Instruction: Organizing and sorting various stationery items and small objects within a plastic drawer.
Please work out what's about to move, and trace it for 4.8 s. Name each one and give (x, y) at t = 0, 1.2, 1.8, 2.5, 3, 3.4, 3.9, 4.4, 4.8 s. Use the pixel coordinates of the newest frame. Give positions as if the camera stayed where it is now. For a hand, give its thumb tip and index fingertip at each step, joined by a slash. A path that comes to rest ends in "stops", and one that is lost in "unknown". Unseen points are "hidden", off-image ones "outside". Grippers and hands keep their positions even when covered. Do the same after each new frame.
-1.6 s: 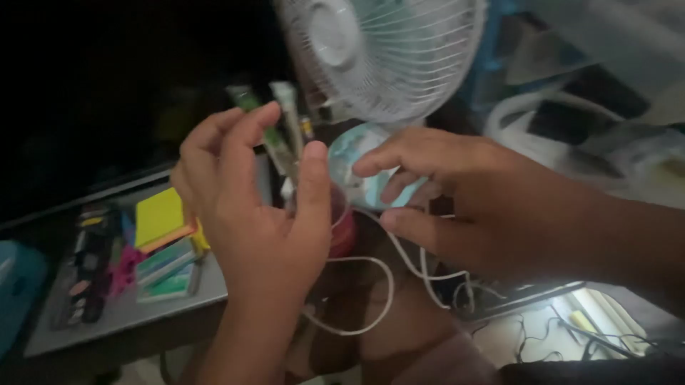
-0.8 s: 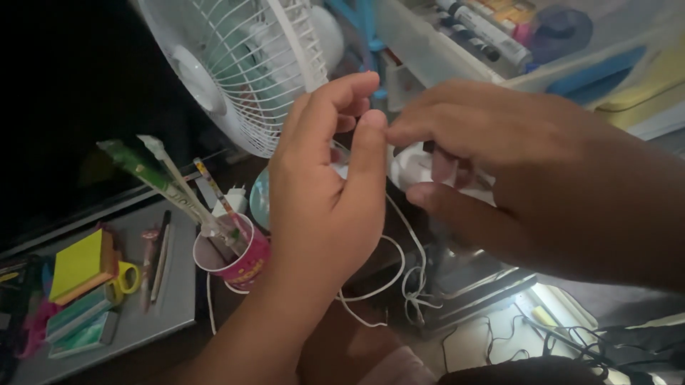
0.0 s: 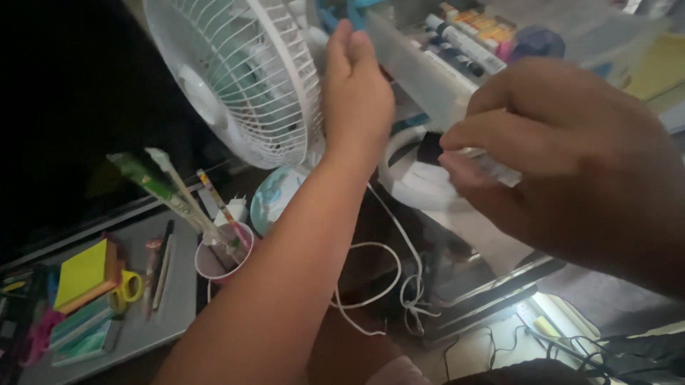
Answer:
clear plastic drawer with blue handle: (508, 59) (526, 32) (540, 42) (542, 40) (561, 66) (516, 91) (516, 142) (370, 293) outside
left hand: (359, 35)/(349, 19) (354, 8)/outside (353, 9)/outside (356, 6)/outside (361, 8)/outside (354, 47)/(387, 34) (400, 113)/(366, 67) (263, 273)/(254, 183) outside/(100, 331)
right hand: (460, 170)/(465, 150) (431, 142)/(509, 120) (452, 146)/(549, 133) (458, 152)/(547, 137) (475, 184)/(588, 190) (465, 229)/(554, 213) (443, 372)/(525, 335) outside outside

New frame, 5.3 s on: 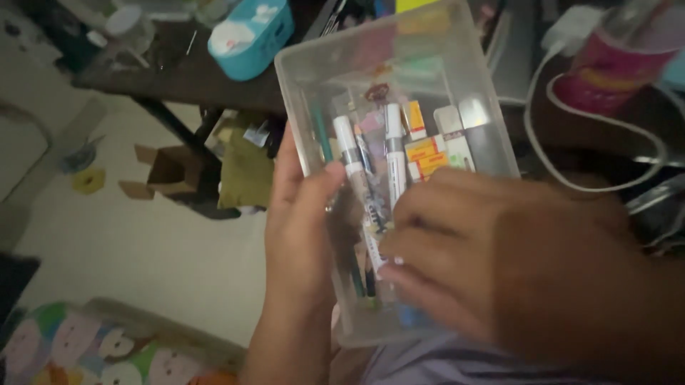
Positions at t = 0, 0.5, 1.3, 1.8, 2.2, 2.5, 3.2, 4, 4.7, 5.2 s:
clear plastic drawer with blue handle: (396, 171) (337, 198) (285, 227) (311, 205) (330, 198) (330, 194) (299, 204) (228, 216) (242, 215) (245, 215)
small translucent blue cup: hidden hidden (365, 229) (373, 200) (406, 169) (409, 162) (399, 117) (251, 79) (275, 89) (284, 84)
left hand: (334, 171)/(312, 109) (265, 186)/(257, 137) (212, 231)/(214, 185) (240, 202)/(242, 162) (260, 189)/(259, 148) (259, 185)/(260, 147) (229, 197)/(231, 156) (149, 225)/(143, 186) (167, 221)/(162, 186) (168, 219)/(162, 186)
right hand: (396, 295)/(398, 260) (352, 302)/(349, 210) (338, 287)/(334, 220) (356, 240)/(363, 175) (384, 200)/(381, 144) (388, 191)/(398, 143) (377, 142)/(382, 82) (256, 102)/(245, 54) (280, 105)/(278, 72) (290, 102)/(292, 69)

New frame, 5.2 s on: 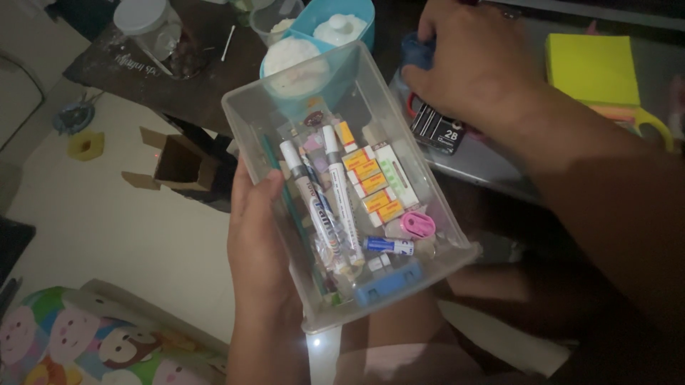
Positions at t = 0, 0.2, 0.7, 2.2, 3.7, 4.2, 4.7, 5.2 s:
clear plastic drawer with blue handle: (345, 190) (347, 192) (349, 185) (370, 197) (386, 197) (386, 190) (392, 192) (390, 195)
blue AA battery: (389, 246) (389, 246) (389, 246) hidden (414, 209) (450, 221) (438, 232) (430, 239)
left hand: (273, 175)/(264, 135) (273, 176)/(268, 135) (278, 178)/(266, 129) (282, 184)/(269, 113) (310, 182)/(306, 101) (310, 167)/(311, 103) (321, 169)/(311, 102) (322, 173)/(308, 105)
right hand: (414, 74)/(430, 35) (415, 75)/(424, 18) (438, 64)/(454, 21) (405, 301)/(405, 274) (419, 228)/(425, 179) (427, 237)/(434, 175) (389, 292)/(386, 220) (388, 270)/(400, 243)

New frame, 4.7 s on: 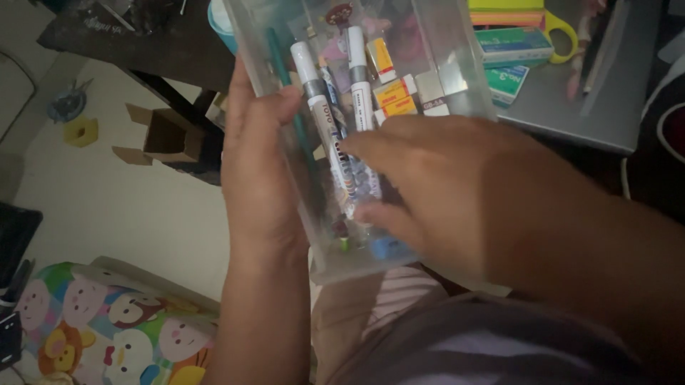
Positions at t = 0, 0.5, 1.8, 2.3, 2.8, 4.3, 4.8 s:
clear plastic drawer with blue handle: (364, 123) (363, 127) (363, 85) (364, 88) (372, 100) (386, 115) (403, 115)
blue AA battery: (410, 154) (407, 171) (379, 158) (360, 84) (368, 108) (358, 158) (365, 173)
white paint marker: (325, 130) (325, 130) (325, 130) (325, 130) (325, 130) (318, 167) (335, 170)
white paint marker: (364, 112) (364, 112) (364, 112) (364, 112) (364, 112) (339, 165) (358, 171)
left hand: (284, 97)/(271, 28) (285, 102)/(268, 34) (275, 95)/(243, 18) (284, 116)/(251, 33) (288, 109)/(262, 32) (295, 105)/(272, 40) (313, 102)/(291, 42)
right hand: (365, 223)/(359, 153) (365, 205)/(378, 180) (377, 173)/(366, 140) (350, 95)/(345, 55) (358, 123)/(343, 80) (313, 164)/(319, 154) (337, 184)/(349, 156)

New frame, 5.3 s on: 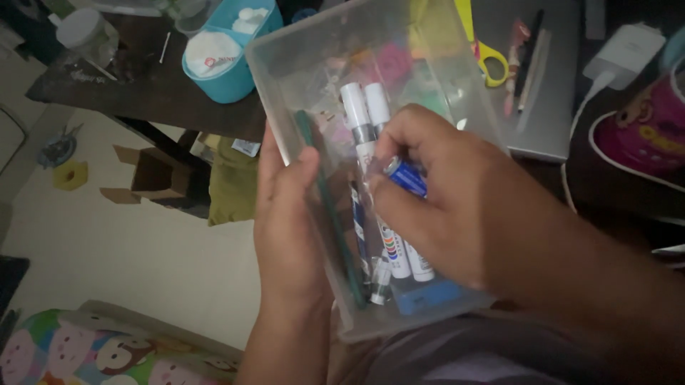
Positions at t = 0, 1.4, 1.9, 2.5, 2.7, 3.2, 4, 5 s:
clear plastic drawer with blue handle: (380, 166) (433, 188) (446, 181) (428, 178) (430, 170) (425, 156) (411, 147) (412, 153)
blue AA battery: (407, 178) (551, 215) (549, 229) (570, 141) (587, 101) (592, 53) (543, 74) hidden
white paint marker: (376, 182) (509, 227) (512, 235) (528, 151) (542, 110) (555, 70) (553, 72) (548, 76)
white paint marker: (398, 182) (529, 225) (529, 237) (543, 154) (559, 118) (564, 84) (553, 74) hidden
left hand: (304, 153)/(291, 101) (362, 143)/(381, 88) (377, 142)/(374, 96) (357, 133)/(350, 92) (356, 125)/(348, 87) (344, 104)/(346, 75) (337, 97)/(333, 67) (335, 105)/(340, 78)
right hand: (375, 193)/(386, 178) (503, 231)/(522, 209) (505, 248)/(516, 224) (529, 163)/(533, 156) (543, 113)/(542, 109) (556, 68)/(556, 75) (531, 74)/(553, 44) (554, 71)/(549, 51)

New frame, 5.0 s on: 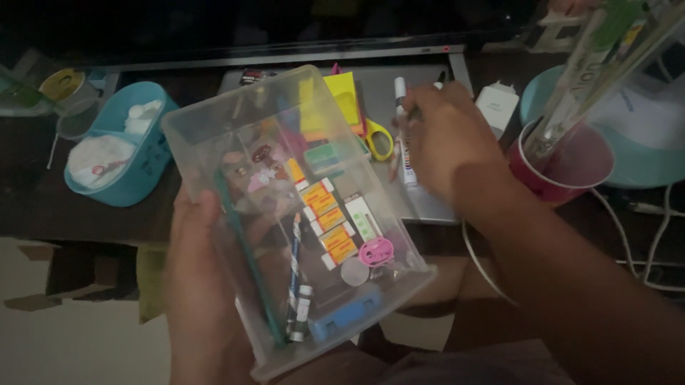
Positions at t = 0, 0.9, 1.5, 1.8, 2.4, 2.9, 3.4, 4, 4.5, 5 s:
clear plastic drawer with blue handle: (300, 219) (305, 221) (308, 214) (308, 215) (314, 221) (307, 225) (293, 234) (288, 231) stops
blue AA battery: hidden (389, 129) (346, 141) stops
white paint marker: (405, 133) (386, 136) stops
teal pencil: (249, 257) (249, 257) (249, 257) (249, 257) (249, 257) (262, 262) (278, 240) (251, 261) (258, 265) (263, 257)
left hand: (205, 195)/(219, 161) (203, 197)/(223, 159) (209, 198)/(222, 154) (207, 201)/(222, 153) (213, 204)/(223, 157) (217, 212)/(212, 162) (189, 220)/(199, 167) (185, 221)/(198, 174) (184, 221)/(199, 171) (178, 219)/(197, 166)
right hand: (417, 122)/(411, 105) (376, 135)/(378, 126) (393, 157)/(386, 143) (321, 281)/(290, 267) (276, 292)/(271, 267) (266, 271)/(266, 226) (286, 230)/(261, 222) (293, 251)/(255, 251) (291, 255)/(248, 259) (274, 249)/(249, 243)

